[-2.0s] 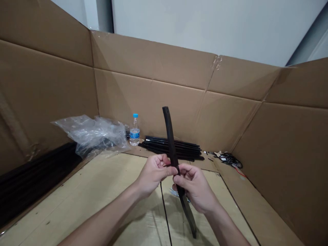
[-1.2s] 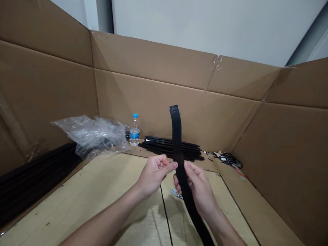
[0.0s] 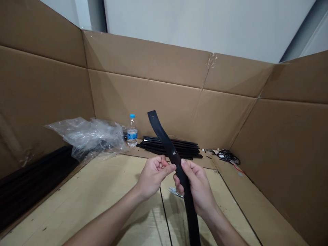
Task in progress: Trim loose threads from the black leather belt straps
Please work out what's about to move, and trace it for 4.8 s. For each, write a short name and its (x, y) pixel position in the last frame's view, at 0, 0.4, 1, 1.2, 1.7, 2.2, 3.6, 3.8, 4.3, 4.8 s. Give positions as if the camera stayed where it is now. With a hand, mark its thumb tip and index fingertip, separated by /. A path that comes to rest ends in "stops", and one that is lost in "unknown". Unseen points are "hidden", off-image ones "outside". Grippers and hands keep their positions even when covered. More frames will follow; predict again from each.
curved black strap: (181, 174) (177, 171) (177, 174) (177, 173) stops
left hand: (179, 165)/(166, 170) (177, 167)/(163, 164) (176, 168)/(162, 167) (177, 166)/(163, 167) (178, 171)/(166, 165) (176, 172)/(169, 169) (180, 177)/(166, 172) (178, 175)/(166, 172) (172, 162)/(160, 167) (176, 174)/(171, 168)
right hand: (182, 159)/(178, 172) (174, 170)/(171, 162) (178, 163)/(178, 173) (178, 160)/(174, 170) (172, 169)/(169, 166) (179, 162)/(176, 173) (170, 184)/(181, 179) (176, 174)/(183, 177) (179, 165)/(180, 174) (169, 181)/(175, 177)

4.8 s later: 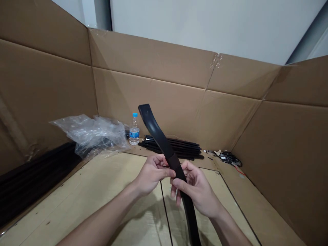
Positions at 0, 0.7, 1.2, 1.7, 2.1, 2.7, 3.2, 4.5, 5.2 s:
curved black strap: (178, 172) (183, 174) (174, 163) (181, 167) (182, 170) (177, 169) (180, 170) (162, 182) (181, 174)
left hand: (179, 174)/(173, 168) (179, 166)/(166, 171) (182, 171)/(167, 163) (182, 173)/(169, 170) (180, 167)/(168, 170) (182, 175)/(170, 168) (180, 169)/(166, 170) (172, 164)/(167, 167) (175, 164)/(173, 166)
right hand: (172, 180)/(177, 177) (185, 160)/(181, 173) (176, 175)/(173, 168) (176, 180)/(185, 178) (185, 162)/(182, 176) (172, 180)/(176, 175) (184, 163)/(183, 176) (167, 183)/(169, 188) (179, 165)/(182, 170)

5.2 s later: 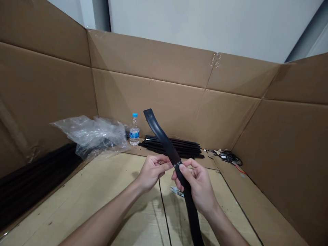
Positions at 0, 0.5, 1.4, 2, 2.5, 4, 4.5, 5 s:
curved black strap: (181, 174) (182, 173) (179, 173) (178, 172) (181, 179) (163, 208) (164, 202) (163, 206)
thin dark cord: (163, 207) (164, 206) (168, 207) (163, 206) (162, 216) (151, 240) (150, 237) (150, 237)
left hand: (176, 164)/(173, 165) (177, 164)/(166, 166) (181, 178)/(173, 172) (178, 168)/(166, 167) (179, 176)/(176, 175) (165, 209)/(167, 223) (163, 198)/(164, 210) (165, 201)/(168, 210)
right hand: (179, 164)/(182, 170) (180, 164)/(183, 170) (171, 185)/(181, 178) (177, 168)/(176, 164) (172, 179)/(182, 177) (176, 244)/(166, 235) (178, 216)/(169, 213) (171, 224)/(174, 229)

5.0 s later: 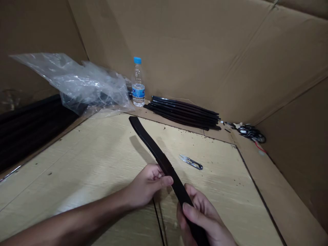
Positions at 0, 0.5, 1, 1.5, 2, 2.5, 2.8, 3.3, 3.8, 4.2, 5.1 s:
left hand: (179, 179)/(179, 184) (175, 171)/(167, 185) (176, 174)/(172, 188) (178, 179)/(176, 186) (174, 167)/(167, 182) (175, 177)/(175, 187) (171, 163)/(161, 177) (175, 171)/(168, 185) (173, 173)/(165, 184) (173, 176)/(165, 186) (175, 171)/(163, 185)
right hand: (185, 204)/(185, 204) (190, 203)/(178, 186) (185, 198)/(185, 200) (179, 216)/(173, 202) (190, 198)/(178, 179) (181, 223)/(184, 207) (188, 194)/(179, 182) (180, 223)/(179, 202) (189, 222)/(175, 194) (181, 224)/(186, 207) (193, 194)/(188, 196)

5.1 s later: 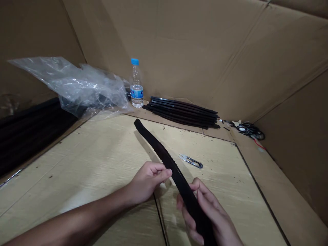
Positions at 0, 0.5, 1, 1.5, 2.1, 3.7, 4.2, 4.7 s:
curved black strap: (178, 179) (176, 184) (175, 173) (176, 179) (174, 185) (173, 180) (176, 175) (171, 174)
left hand: (175, 170)/(164, 184) (176, 181)/(178, 189) (178, 175)/(173, 187) (179, 180)/(170, 197) (179, 191)/(174, 207) unknown
right hand: (192, 192)/(188, 195) (186, 219)/(183, 203) (188, 195)/(186, 189) (185, 200)/(184, 192) (179, 238)/(174, 198) (181, 231)/(175, 199) (190, 193)/(186, 191) (183, 207)/(175, 186)

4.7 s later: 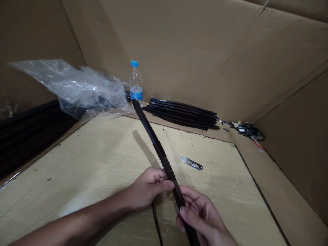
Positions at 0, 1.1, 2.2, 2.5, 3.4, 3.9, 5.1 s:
curved black strap: (171, 176) (175, 175) (172, 181) (176, 175) (175, 175) (178, 177) (180, 179)
thin dark cord: (155, 219) (157, 218) (157, 218) (157, 220) (156, 220) hidden (163, 236)
right hand: (183, 210)/(174, 188) (183, 203)/(182, 193) (178, 223)/(172, 198) (181, 204)/(185, 200) (187, 200)/(185, 196) (178, 214)/(184, 200) (186, 187)/(186, 202)

